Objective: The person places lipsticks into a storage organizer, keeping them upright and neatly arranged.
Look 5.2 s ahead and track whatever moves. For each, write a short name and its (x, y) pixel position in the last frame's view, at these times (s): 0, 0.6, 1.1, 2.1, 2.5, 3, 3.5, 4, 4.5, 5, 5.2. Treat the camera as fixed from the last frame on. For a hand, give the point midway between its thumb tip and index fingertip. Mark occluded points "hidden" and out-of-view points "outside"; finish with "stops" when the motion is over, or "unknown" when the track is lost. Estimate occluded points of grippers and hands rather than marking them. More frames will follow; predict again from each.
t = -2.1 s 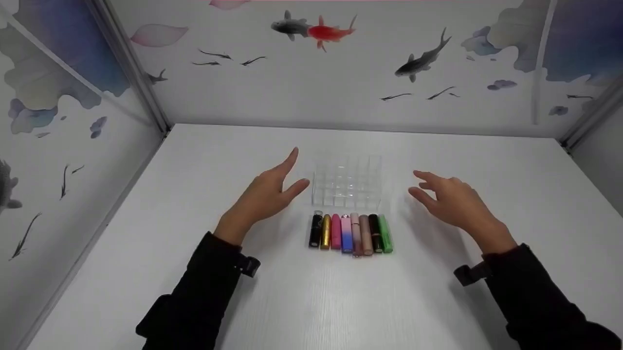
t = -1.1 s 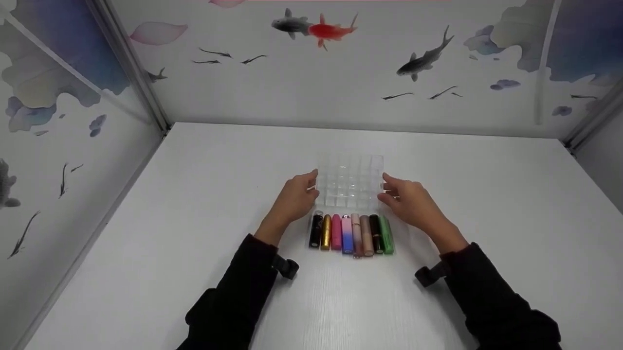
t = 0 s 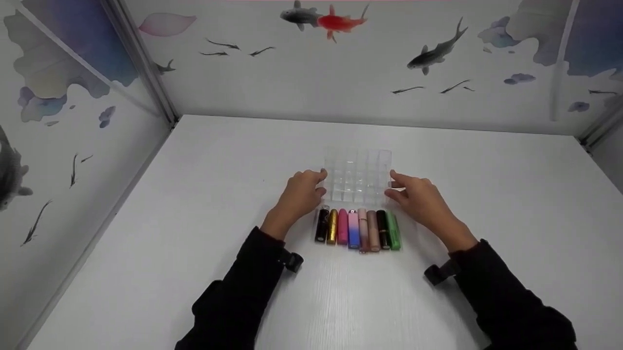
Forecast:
green lipstick tube: (393, 230) (393, 230) (393, 230) (397, 233) (398, 235) (403, 220) (387, 197) (384, 193) (380, 190) (363, 174) (355, 173)
left hand: (331, 183) (330, 182) (330, 182) (330, 182) (330, 182) (330, 182) (330, 182) (329, 180) (331, 178) (347, 168) (350, 171)
right hand: (392, 184) (391, 205) (394, 218) (400, 226) (406, 228) (413, 216) (403, 201) (399, 198) (395, 196) (377, 180) (370, 179)

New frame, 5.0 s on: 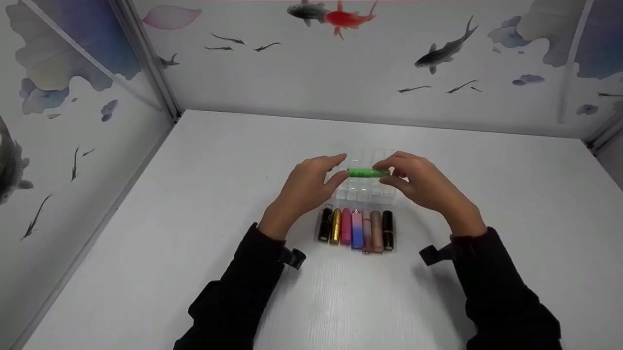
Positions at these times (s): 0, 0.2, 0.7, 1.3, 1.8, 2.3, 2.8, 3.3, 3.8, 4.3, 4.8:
left hand: (352, 167) (356, 170) (350, 176) (346, 173) (347, 180) (350, 188) (355, 193) (361, 201) (363, 207) (364, 211) (367, 211)
right hand: (382, 180) (375, 179) (374, 181) (375, 175) (376, 173) (375, 171) (376, 168) (372, 168) stops

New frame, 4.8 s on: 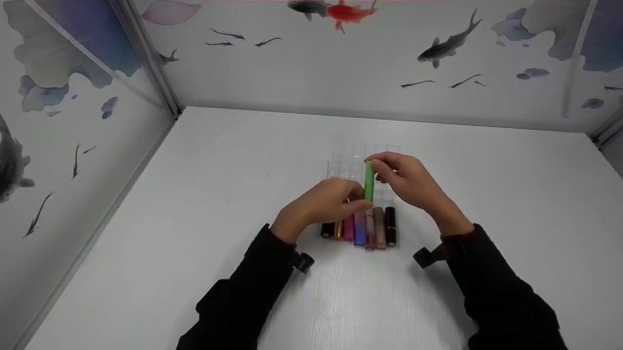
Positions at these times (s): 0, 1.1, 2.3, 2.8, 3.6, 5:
green lipstick tube: (369, 181) (391, 151) (395, 158) stops
left hand: (369, 208) (332, 176) stops
right hand: (373, 166) (403, 137) (403, 148) (402, 152) (403, 155) (398, 179)

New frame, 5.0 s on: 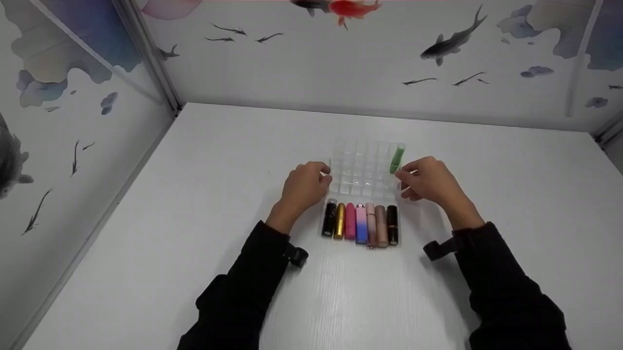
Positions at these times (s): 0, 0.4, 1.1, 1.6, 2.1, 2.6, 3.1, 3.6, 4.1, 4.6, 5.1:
black lipstick with clear silver end: (329, 218) (329, 218) (329, 218) (329, 218) (329, 218) (329, 218) (328, 219) (326, 218) (336, 206) (353, 178) (356, 165)
left hand: (335, 178) (335, 177) (336, 174) (334, 198) (333, 208) (335, 207) (334, 209) (333, 210) (341, 200) (350, 171) (349, 162)

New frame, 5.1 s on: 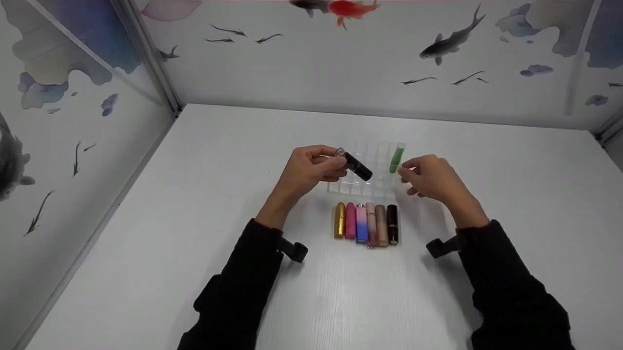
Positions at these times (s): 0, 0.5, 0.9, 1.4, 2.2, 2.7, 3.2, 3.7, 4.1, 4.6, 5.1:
black lipstick with clear silver end: (355, 164) (358, 165) (358, 164) (361, 169) (354, 173) (352, 176) (352, 179) (351, 180) (348, 174) stops
left hand: (349, 162) (351, 164) (352, 162) (355, 162) (355, 160) (359, 160) (361, 163) (361, 163) (356, 157) (354, 155) (350, 153)
right hand: (404, 171) (401, 143) (374, 171) (370, 183) (363, 196) (362, 206) (358, 210) (359, 211) (375, 173) (407, 162) (401, 179)

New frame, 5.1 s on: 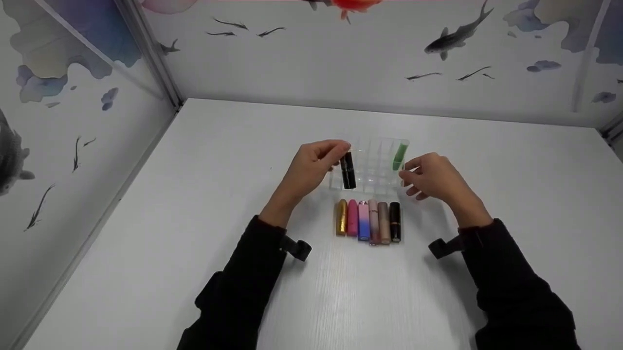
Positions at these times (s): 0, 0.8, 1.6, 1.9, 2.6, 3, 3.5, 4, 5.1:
black lipstick with clear silver end: (348, 167) (342, 142) (343, 142) (343, 145) (339, 151) stops
left hand: (353, 149) (351, 136) (352, 131) (350, 134) (347, 141) (347, 140) (344, 147) (341, 171) (344, 172)

